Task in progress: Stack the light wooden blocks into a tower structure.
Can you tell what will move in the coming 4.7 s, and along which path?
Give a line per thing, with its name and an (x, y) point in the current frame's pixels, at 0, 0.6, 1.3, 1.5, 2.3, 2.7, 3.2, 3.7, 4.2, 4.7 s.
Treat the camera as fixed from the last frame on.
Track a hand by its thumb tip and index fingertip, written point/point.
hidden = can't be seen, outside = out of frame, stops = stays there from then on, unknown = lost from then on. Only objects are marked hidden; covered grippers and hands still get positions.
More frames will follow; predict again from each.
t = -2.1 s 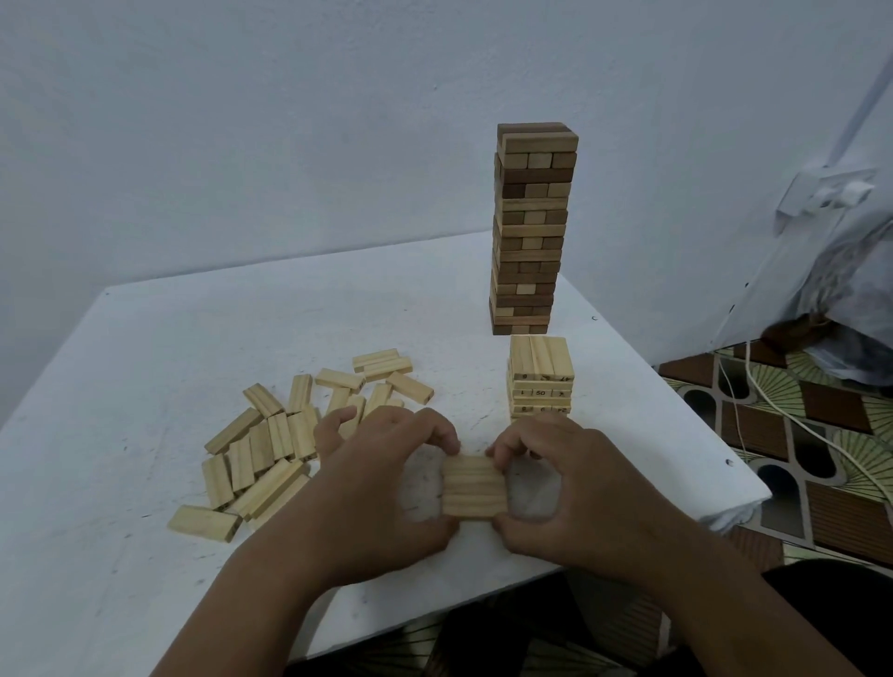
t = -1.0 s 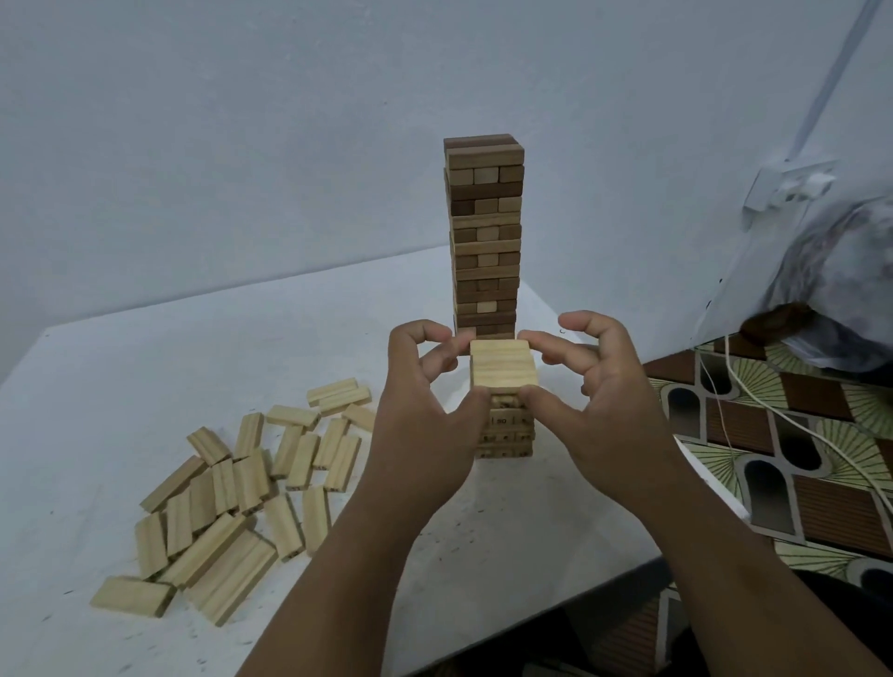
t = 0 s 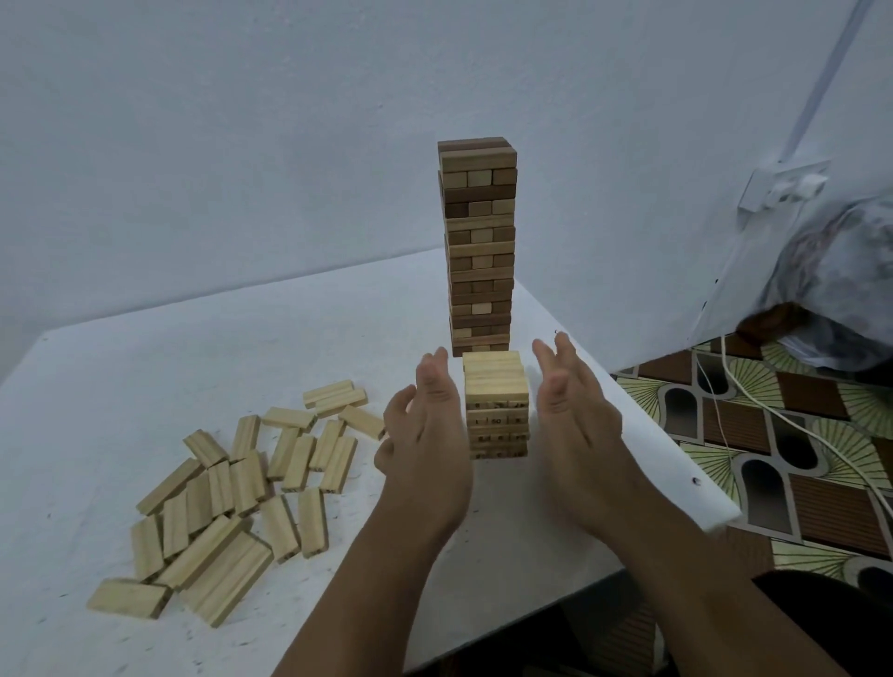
set of three light wooden blocks: (308, 504) (308, 504) (308, 504) (309, 507) (311, 519) (378, 518) (407, 512) (408, 515) (405, 518) (436, 462)
left hand: (425, 359)/(440, 339) (448, 369)/(458, 347) (455, 348)/(482, 347) (401, 410)/(425, 400) (273, 529)/(290, 530) (355, 560)/(366, 544) (354, 544)/(387, 509) (385, 541)/(398, 503) (400, 550)/(374, 426) (435, 510)/(402, 386)
right hand: (558, 375)/(533, 330) (534, 391)/(524, 331) (511, 369)/(522, 326) (452, 417)/(454, 389) (328, 548)/(317, 531) (400, 560)/(390, 544) (437, 529)/(417, 528) (430, 543)/(410, 522) (401, 555)/(388, 464) (438, 516)/(440, 417)

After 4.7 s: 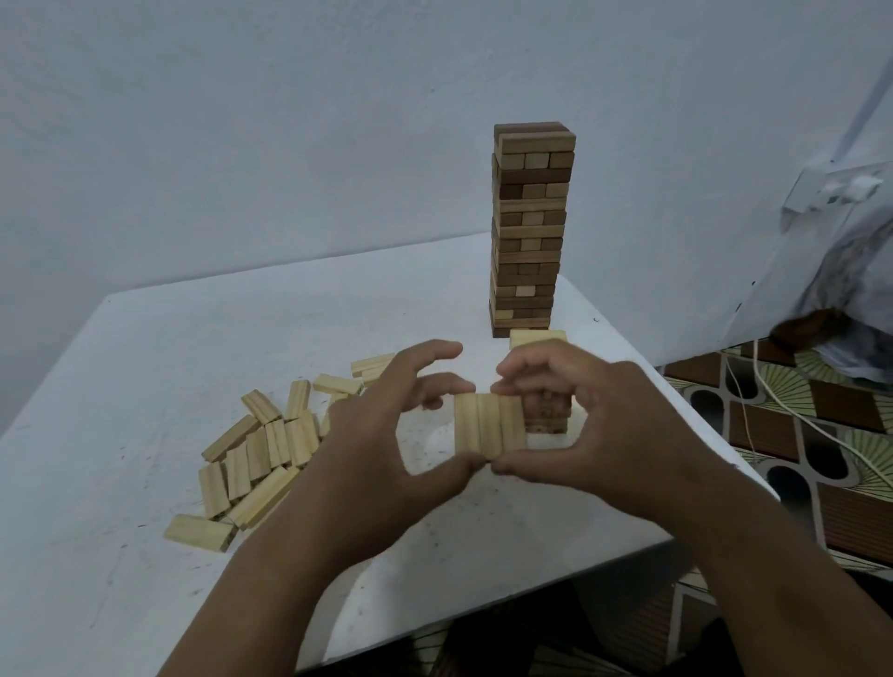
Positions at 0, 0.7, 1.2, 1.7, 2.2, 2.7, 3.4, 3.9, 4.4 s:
set of three light wooden blocks: (490, 426) (548, 336) (547, 340) (546, 340) (546, 339) (543, 348) stops
set of three light wooden blocks: hidden hidden hidden hidden hidden hidden (371, 410) (423, 438) (486, 489)
left hand: (488, 469)/(462, 352) (543, 363)/(522, 275) (514, 363)/(503, 310) (521, 365)/(498, 307) (521, 361)/(498, 307) (504, 346)/(484, 295) (351, 441)/(364, 418) (375, 478)/(407, 464) (456, 503)/(469, 474)
right hand: (491, 474)/(497, 383) (544, 364)/(545, 281) (575, 365)/(573, 322) (573, 364)/(568, 325) (567, 359)/(568, 321) (571, 332)/(576, 302) (388, 428)/(366, 380) (421, 456)/(424, 452) (495, 521)/(485, 512)

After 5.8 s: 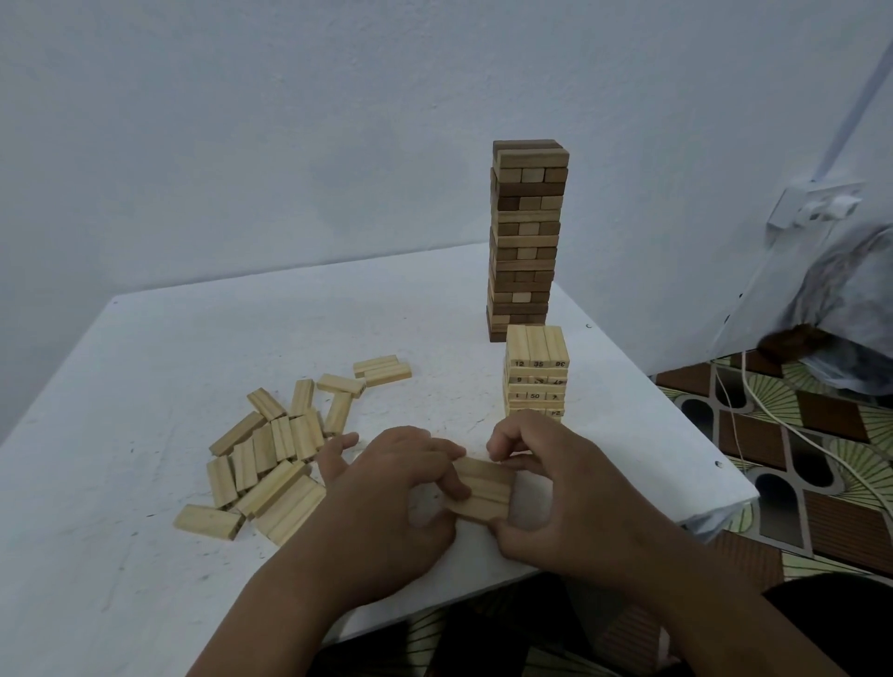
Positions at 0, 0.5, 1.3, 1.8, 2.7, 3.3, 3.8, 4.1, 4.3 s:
set of three light wooden blocks: (480, 489) (480, 482) (541, 329) (538, 334) stops
set of three light wooden blocks: (371, 380) (371, 380) (371, 380) (371, 380) (371, 380) (360, 379) (391, 411) (462, 456) (493, 478)
left hand: (452, 515)/(459, 495) (460, 510)/(463, 468) (523, 343)/(493, 301) (527, 345)/(491, 296) (504, 351)/(482, 298) (330, 433)/(343, 420) (334, 449)/(367, 437) (430, 469)/(441, 463) (474, 486)/(475, 479)
right hand: (487, 522)/(490, 458) (493, 522)/(504, 440) (559, 357)/(592, 308) (557, 357)/(593, 307) (550, 348)/(576, 300) (395, 389)/(369, 357) (402, 406)/(418, 427) (461, 461)/(472, 457) (480, 500)/(503, 477)

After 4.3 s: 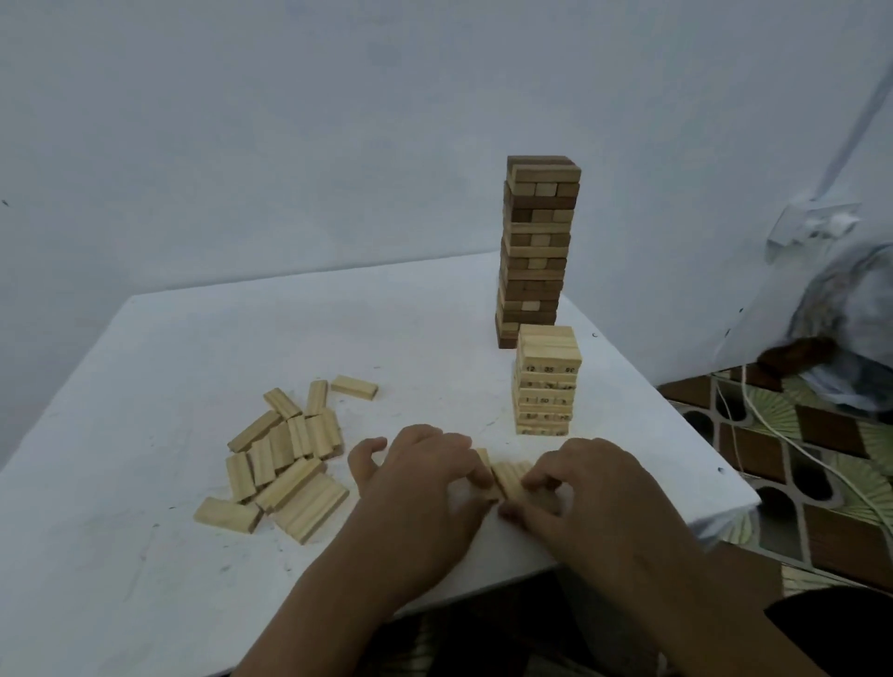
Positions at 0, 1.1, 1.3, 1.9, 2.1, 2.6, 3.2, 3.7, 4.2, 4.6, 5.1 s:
set of three light wooden blocks: (504, 479) (529, 433) (545, 364) (551, 334) stops
set of three light wooden blocks: hidden hidden hidden hidden hidden hidden hidden hidden hidden (303, 467) (318, 446)
left hand: (487, 485)/(486, 479) (520, 474)/(515, 378) (537, 404)/(536, 320) (550, 354)/(545, 267) (556, 355)/(542, 265) (533, 343)/(522, 269) (534, 344)/(523, 266) (508, 330)/(511, 281) (308, 464)/(334, 447) (293, 472)/(300, 474) (231, 427)/(244, 413)
right hand: (492, 499)/(513, 478) (534, 478)/(542, 406) (547, 406)/(565, 325) (551, 354)/(564, 274) (561, 348)/(561, 270) (565, 352)/(569, 285) (564, 355)/(569, 283) (541, 317)/(544, 280) (371, 427)/(353, 410) (322, 423)/(314, 421) (343, 407)/(336, 408)

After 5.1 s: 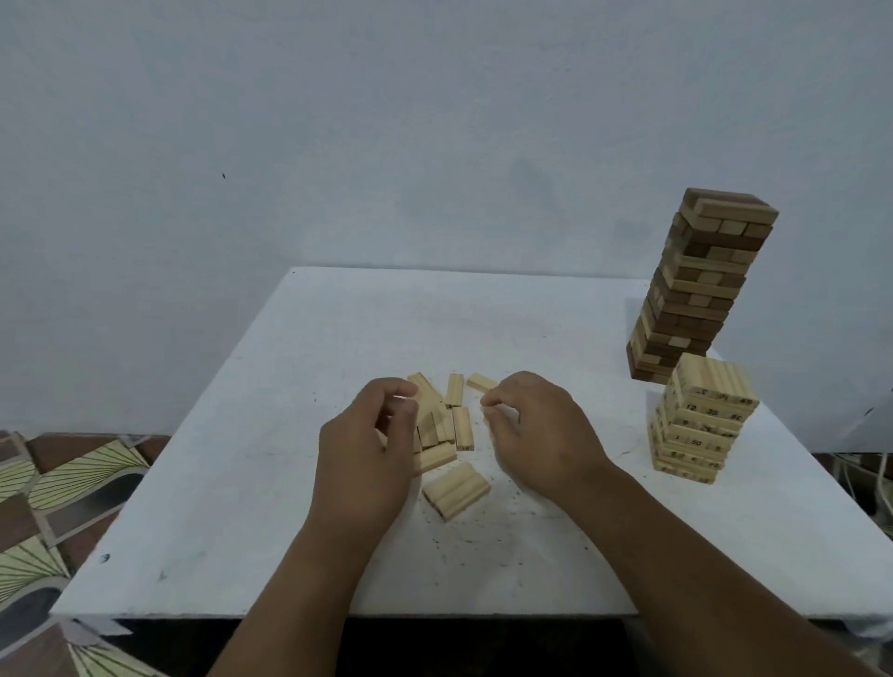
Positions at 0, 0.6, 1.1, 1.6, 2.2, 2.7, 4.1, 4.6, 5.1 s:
set of three light wooden blocks: (472, 436) (517, 450) (644, 514) (666, 527) (658, 520) (658, 518) (658, 529) (662, 531) (729, 471)
left hand: (406, 401)/(418, 391) (489, 445)/(503, 420) (620, 510)/(627, 473) (630, 531)/(619, 501) (638, 523)/(624, 501) (636, 520)/(622, 499) (624, 550)/(619, 526) (637, 565)/(631, 533) (681, 498)/(667, 438)
right hand: (489, 404)/(479, 404) (532, 453)/(531, 462) (653, 532)/(643, 531) (660, 556)/(647, 541) (658, 548)/(651, 543) (649, 554)/(651, 542) (661, 566)/(688, 526) (673, 576)/(681, 513) (751, 520)/(789, 474)

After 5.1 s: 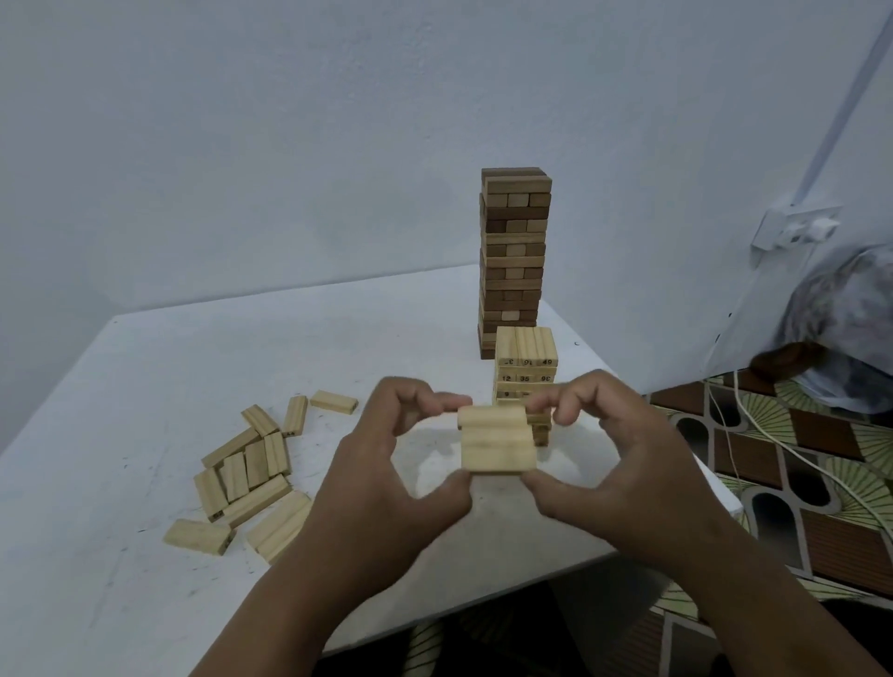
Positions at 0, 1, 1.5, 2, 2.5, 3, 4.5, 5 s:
set of three light wooden blocks: (497, 440) (528, 332) stops
set of three light wooden blocks: (301, 420) (301, 420) (301, 420) (301, 420) (301, 420) hidden (474, 492) (478, 501)
left hand: (475, 476)/(447, 420) (511, 345)/(482, 300) (480, 307)/(477, 289) (496, 323)/(491, 313) (484, 319)/(518, 313) (328, 421)/(346, 417) (456, 503)/(448, 481) (462, 524)/(452, 478)
right hand: (526, 482)/(556, 427) (543, 356)/(575, 318) (592, 318)/(565, 296) (574, 344)/(554, 306) (579, 332)/(560, 299) (379, 434)/(365, 410) (482, 520)/(483, 516) (479, 558)/(474, 499)

